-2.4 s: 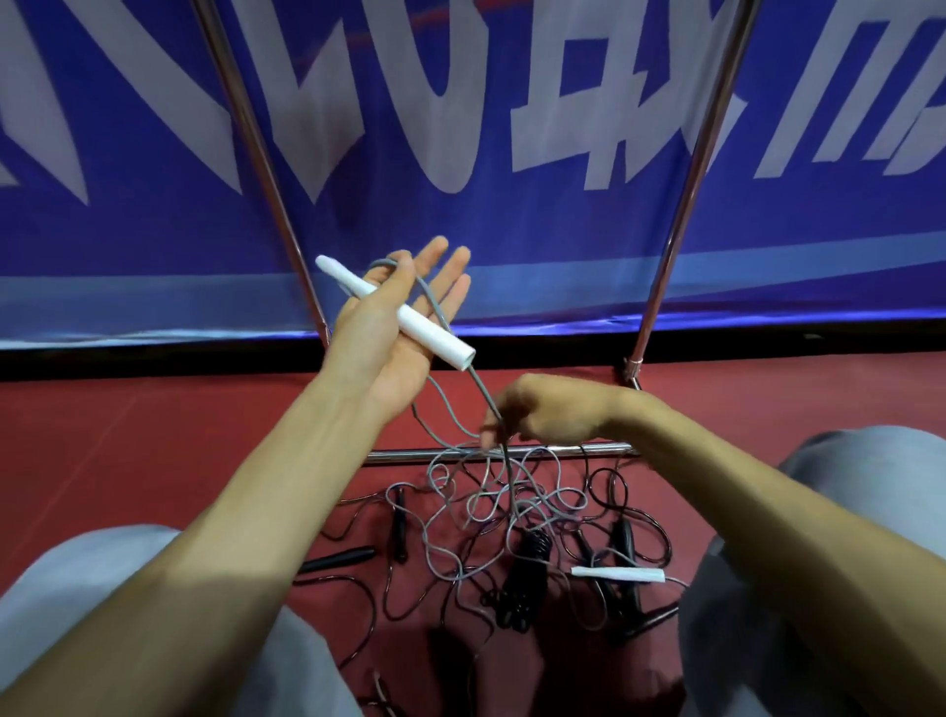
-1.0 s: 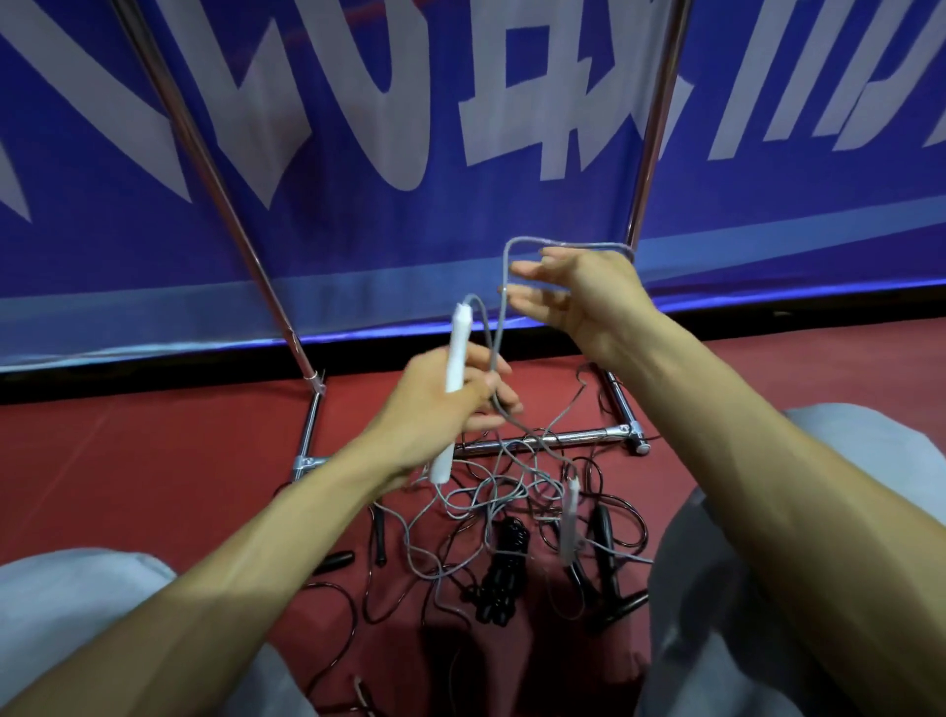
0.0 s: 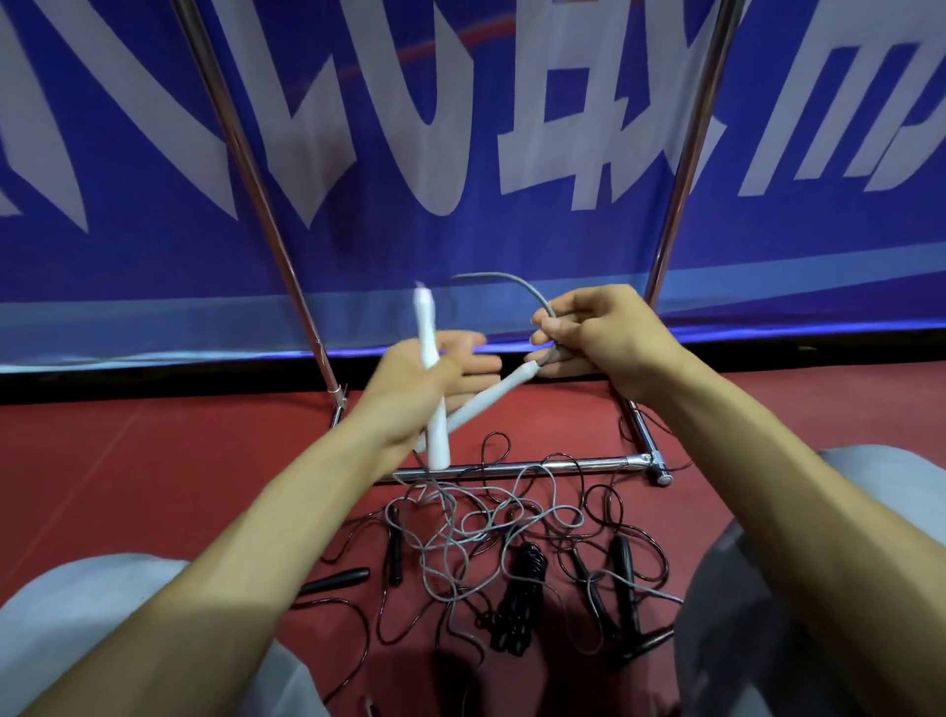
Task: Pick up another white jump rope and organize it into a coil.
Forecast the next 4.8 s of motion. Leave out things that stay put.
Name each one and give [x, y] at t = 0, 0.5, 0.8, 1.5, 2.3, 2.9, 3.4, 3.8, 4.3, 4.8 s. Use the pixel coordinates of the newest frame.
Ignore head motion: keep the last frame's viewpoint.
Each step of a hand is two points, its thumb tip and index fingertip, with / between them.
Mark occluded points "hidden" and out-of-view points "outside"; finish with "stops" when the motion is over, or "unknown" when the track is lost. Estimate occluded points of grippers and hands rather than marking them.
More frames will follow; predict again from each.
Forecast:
white-handled jump rope with gray cord: [438, 384] [475, 389] [454, 388] [467, 359] [349, 275] [379, 298] [497, 394] [519, 416] [440, 332] [433, 343]
left hand: [471, 339]/[484, 344] [503, 391]/[482, 411] [469, 388]/[470, 391] [478, 371]/[473, 364] [386, 269]/[394, 304] [406, 292]/[388, 312] unknown
right hand: [542, 324]/[537, 325] [523, 327]/[527, 330] [511, 303]/[522, 340] [533, 282]/[562, 312] [465, 389]/[489, 412] [504, 361]/[561, 392] [516, 342]/[542, 331] [518, 327]/[540, 339] [499, 354]/[504, 392] [492, 394]/[474, 397]

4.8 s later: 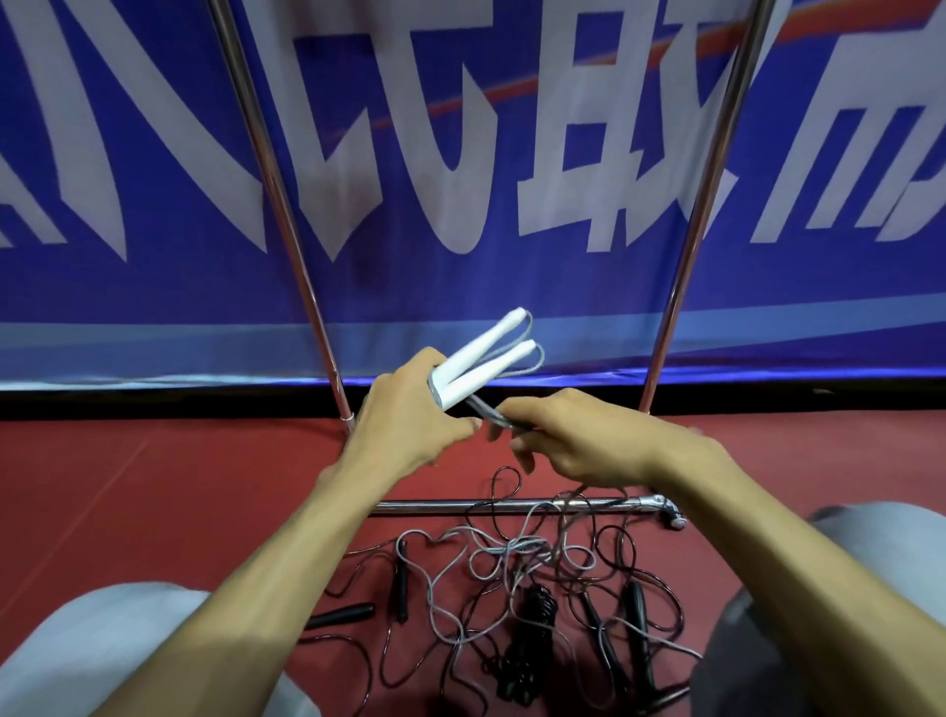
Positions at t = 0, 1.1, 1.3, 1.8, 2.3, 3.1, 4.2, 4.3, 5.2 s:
white-handled jump rope with gray cord: [454, 381] [527, 422] [488, 361] [434, 358] [490, 446] [451, 439] [476, 377] [476, 380] [380, 333]
left hand: [478, 419]/[448, 385] [494, 461]/[506, 429] [482, 397]/[499, 348] [433, 377]/[427, 358] [525, 476]/[498, 432] [445, 462]/[428, 462] [486, 376]/[506, 330] [484, 366]/[508, 346] [404, 314]/[386, 339]
right hand: [510, 434]/[492, 437] [550, 407]/[554, 404] [521, 398]/[544, 412] [519, 412]/[531, 427] [504, 407]/[501, 416] [580, 350]/[575, 377] [536, 387]/[499, 372] [527, 352]/[493, 371] [496, 435]/[506, 435]

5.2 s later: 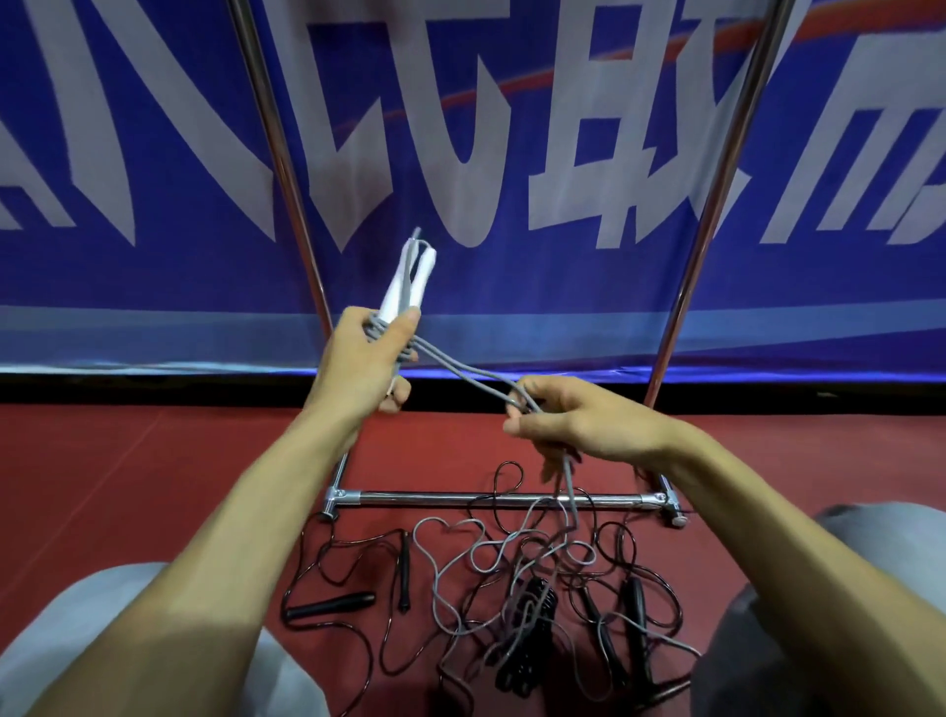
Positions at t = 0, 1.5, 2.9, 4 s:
white-handled jump rope with gray cord: [393, 322] [507, 373] [524, 462] [458, 373]
left hand: [417, 304]/[398, 328] [503, 388]/[527, 326] [545, 482]/[504, 452] [485, 389]/[459, 371]
right hand: [506, 427]/[516, 427] [536, 400]/[546, 411] [550, 389]/[549, 391] [513, 438]/[548, 436]

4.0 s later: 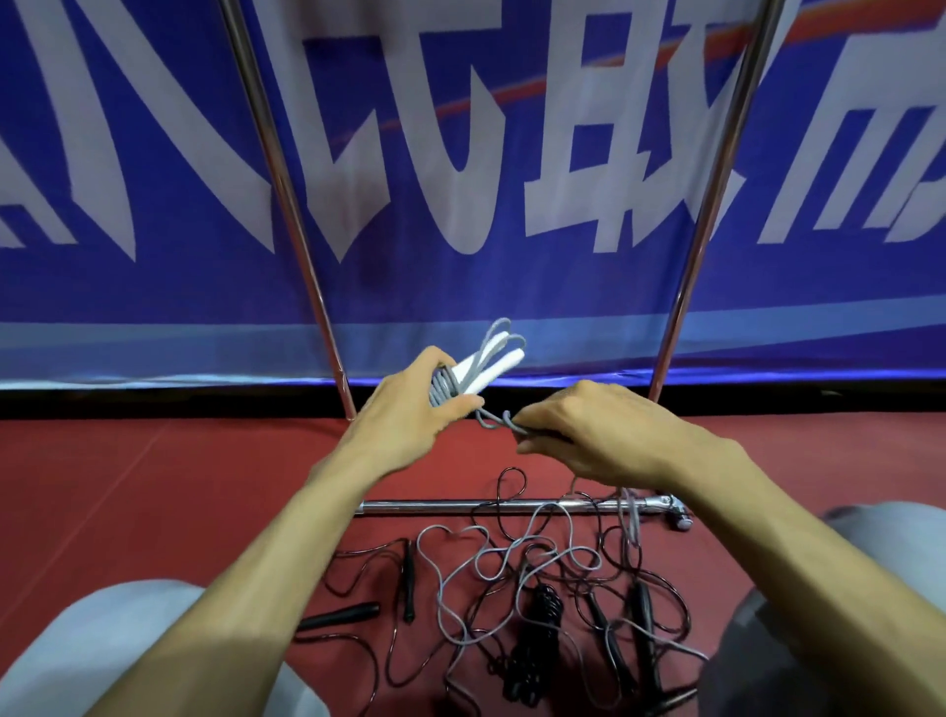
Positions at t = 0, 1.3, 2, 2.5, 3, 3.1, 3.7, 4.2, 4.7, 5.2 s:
white-handled jump rope with gray cord: [455, 381] [522, 454] [510, 411] [498, 409] [484, 397] [485, 403] [468, 382] [477, 408] [515, 461] [501, 409]
left hand: [483, 396]/[457, 379] [570, 495]/[518, 471] [517, 403]/[515, 437] [513, 391]/[509, 426] [493, 372]/[504, 412] [502, 377]/[502, 415] [478, 358]/[481, 315] [496, 429]/[479, 398] [541, 496]/[533, 460] [512, 388]/[509, 382]
right hand: [512, 445]/[547, 443] [536, 411]/[541, 420] [572, 409]/[565, 416] [547, 381]/[545, 416] [538, 363]/[538, 385] [532, 372]/[522, 381] [529, 405]/[552, 447] [524, 421]/[513, 416] [521, 436]/[539, 420] [527, 397]/[550, 427]

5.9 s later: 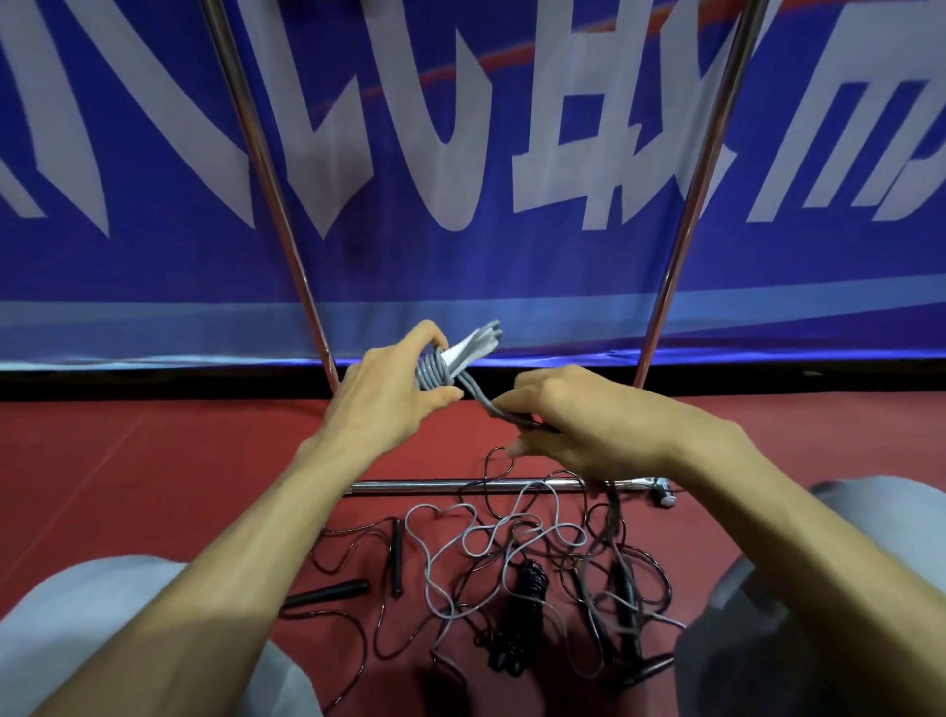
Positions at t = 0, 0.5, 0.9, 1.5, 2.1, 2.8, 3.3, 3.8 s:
white-handled jump rope with gray cord: [438, 367] [512, 443] [478, 377] [437, 359] [509, 434] [471, 375] [446, 377] [498, 438]
left hand: [465, 389]/[442, 356] [552, 462]/[522, 420] [505, 357]/[502, 309] [464, 360]/[451, 336] [554, 461]/[519, 405] [501, 347]/[510, 305] [476, 380]/[465, 350] [553, 469]/[527, 414]
right hand: [498, 447]/[526, 432] [519, 382]/[536, 362] [523, 355]/[525, 367] [498, 406]/[523, 427] [509, 380]/[517, 386] [509, 353]/[531, 398] [543, 419]/[526, 413] [523, 384]/[522, 382]

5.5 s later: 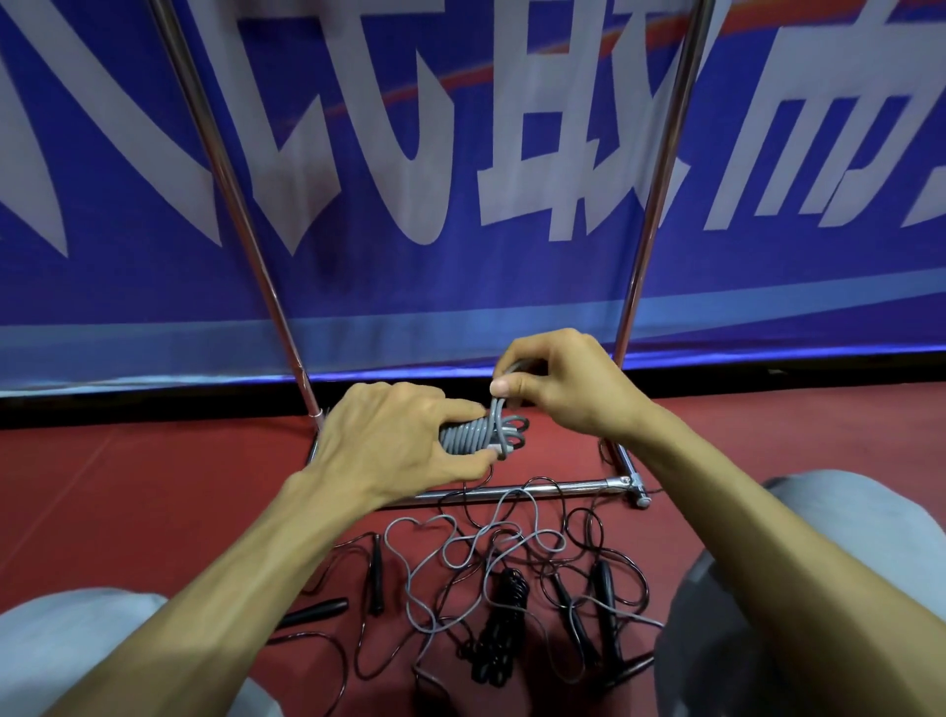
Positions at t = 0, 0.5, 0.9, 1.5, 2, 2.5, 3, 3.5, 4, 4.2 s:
white-handled jump rope with gray cord: [464, 436] [467, 441] [454, 449] [444, 428] [432, 414] [452, 405] [449, 411] [444, 399] [451, 401] [453, 395]
left hand: [505, 453]/[494, 413] [527, 444]/[487, 438] [507, 411]/[473, 448] [480, 370]/[473, 336] [459, 351]/[474, 364] [500, 394]/[492, 354] [468, 356]/[467, 332] [480, 360]/[451, 324] [481, 368]/[466, 330] [483, 374]/[474, 326]
right hand: [487, 385]/[496, 390] [482, 392]/[490, 397] [504, 345]/[484, 340] [489, 383]/[507, 416] [497, 344]/[481, 332] [493, 345]/[495, 332] [495, 326]/[497, 301] [498, 342]/[474, 315] [493, 342]/[485, 330] [493, 348]/[488, 341]

